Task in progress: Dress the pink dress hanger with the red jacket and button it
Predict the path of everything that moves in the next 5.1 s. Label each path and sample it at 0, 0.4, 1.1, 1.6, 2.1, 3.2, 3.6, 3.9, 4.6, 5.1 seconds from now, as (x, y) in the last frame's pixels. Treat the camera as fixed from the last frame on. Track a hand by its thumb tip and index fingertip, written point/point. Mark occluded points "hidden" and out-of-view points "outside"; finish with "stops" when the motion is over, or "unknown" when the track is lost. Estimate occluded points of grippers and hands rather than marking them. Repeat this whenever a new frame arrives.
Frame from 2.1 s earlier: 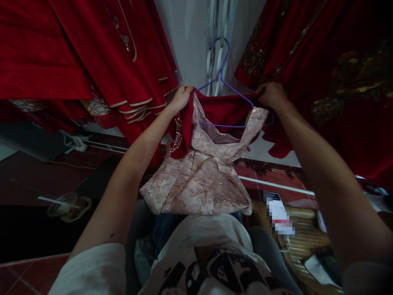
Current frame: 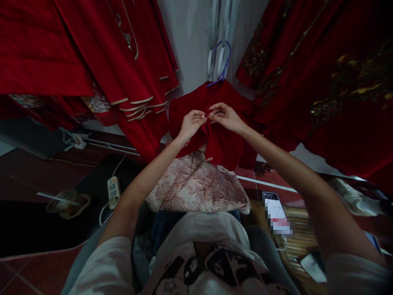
left hand: (206, 119)/(203, 115) (210, 116)/(208, 115) (208, 113)/(207, 114) (211, 119)/(208, 116) (209, 121)/(209, 118) (214, 120)/(211, 117) (212, 120)/(213, 116) (202, 122)/(210, 123) (194, 137)/(194, 136) (191, 135)/(186, 129)
right hand: (207, 118)/(211, 110) (208, 117)/(211, 111) (211, 116)/(213, 112) (209, 117)/(211, 113) (208, 120)/(210, 114) (212, 120)/(215, 111) (213, 120)/(219, 111) (214, 142)/(216, 130) (196, 140)/(199, 134) (197, 134)/(199, 131)

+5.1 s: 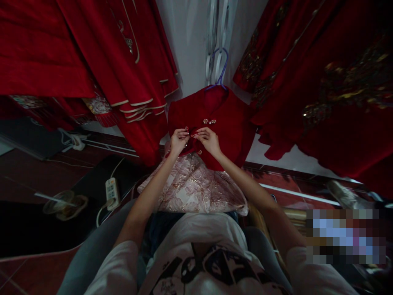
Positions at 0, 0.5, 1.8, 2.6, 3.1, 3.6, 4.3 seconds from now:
left hand: (189, 136)/(185, 131) (189, 134)/(189, 131) (184, 147)/(187, 142) (185, 150)/(183, 146) (190, 153)/(188, 150) (188, 150)/(189, 151) (191, 155)/(191, 152)
right hand: (196, 136)/(198, 133) (193, 132)/(194, 130) (217, 192)/(208, 192) (199, 153)/(202, 149) (200, 156)/(203, 149) (195, 153)/(195, 147) (197, 152)/(196, 149)

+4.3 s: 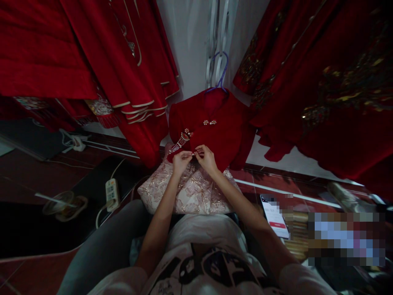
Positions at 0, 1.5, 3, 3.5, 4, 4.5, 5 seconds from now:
red jacket: (212, 127) (212, 127) (212, 129) (214, 129) (212, 125) (217, 109) (211, 121)
left hand: (192, 156)/(191, 153) (195, 157)/(193, 157) (210, 131)/(207, 127) (215, 125)/(215, 124) (195, 115)/(192, 104) (172, 103)/(173, 94) (171, 119)/(171, 120)
right hand: (197, 153)/(196, 150) (198, 157)/(198, 154) (211, 166)/(210, 162) (218, 163)/(217, 160) (204, 115)/(217, 110) (241, 107)/(249, 102) (254, 99)/(256, 113)

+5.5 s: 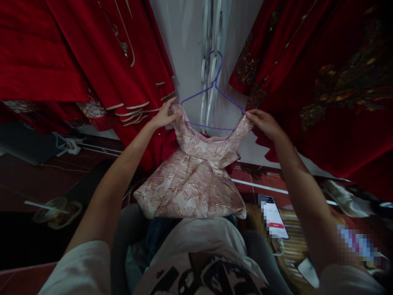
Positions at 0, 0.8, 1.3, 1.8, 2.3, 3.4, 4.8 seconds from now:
pink brocade dress: (196, 170) (196, 178) (199, 176) (199, 175) (200, 175) (199, 171) (197, 170)
left hand: (181, 115)/(180, 100) (192, 125)/(192, 127) (209, 137)/(210, 136) (211, 137)/(211, 136) (200, 123)/(200, 123) unknown
right hand: (247, 115)/(245, 115) (239, 136)/(237, 138) (261, 119)/(260, 119) (266, 118)/(264, 118) (248, 105)/(244, 104) stops

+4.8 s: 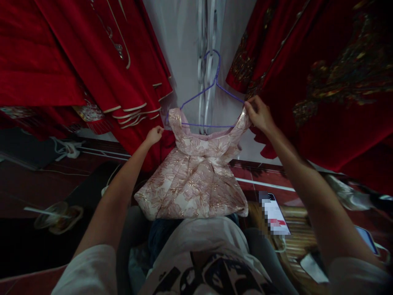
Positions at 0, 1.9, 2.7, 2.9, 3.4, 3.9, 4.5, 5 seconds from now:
red jacket: (165, 145) (183, 124) (208, 119) (209, 119) (211, 119) (213, 119) (212, 128) (211, 128)
pink brocade dress: (196, 170) (195, 192) stops
left hand: (166, 129)/(164, 133) (177, 95)/(180, 99) (188, 112)/(187, 110) (188, 113)/(187, 111) (190, 114)/(188, 114) (192, 119)/(188, 117) (204, 131)/(205, 123) (199, 133)/(198, 131)
right hand: (246, 103)/(243, 103) (208, 124)/(211, 122) (233, 101)/(237, 102) (245, 102)/(245, 102) (266, 109)/(264, 102) (242, 120)/(247, 114) (203, 124)/(208, 124) (205, 131)/(205, 126)

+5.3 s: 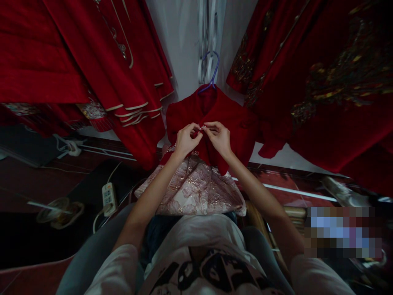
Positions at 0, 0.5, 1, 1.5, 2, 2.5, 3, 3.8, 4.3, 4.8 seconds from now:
left hand: (200, 133)/(202, 130) (201, 133)/(202, 133) (200, 135)/(205, 133) (201, 148)/(202, 150) (187, 144)/(187, 143) (184, 140)/(183, 138) (187, 138)/(186, 135) (185, 159)/(181, 153) (189, 160)/(187, 157) (191, 158)/(188, 155)
right hand: (205, 127)/(204, 125) (203, 130)/(205, 126) (201, 143)/(210, 127) (211, 147)/(218, 142) (192, 145)/(196, 141) (192, 142)/(194, 139) (194, 139)/(191, 139) (206, 153)/(202, 152) (197, 161)/(199, 160) (194, 156)/(197, 156)

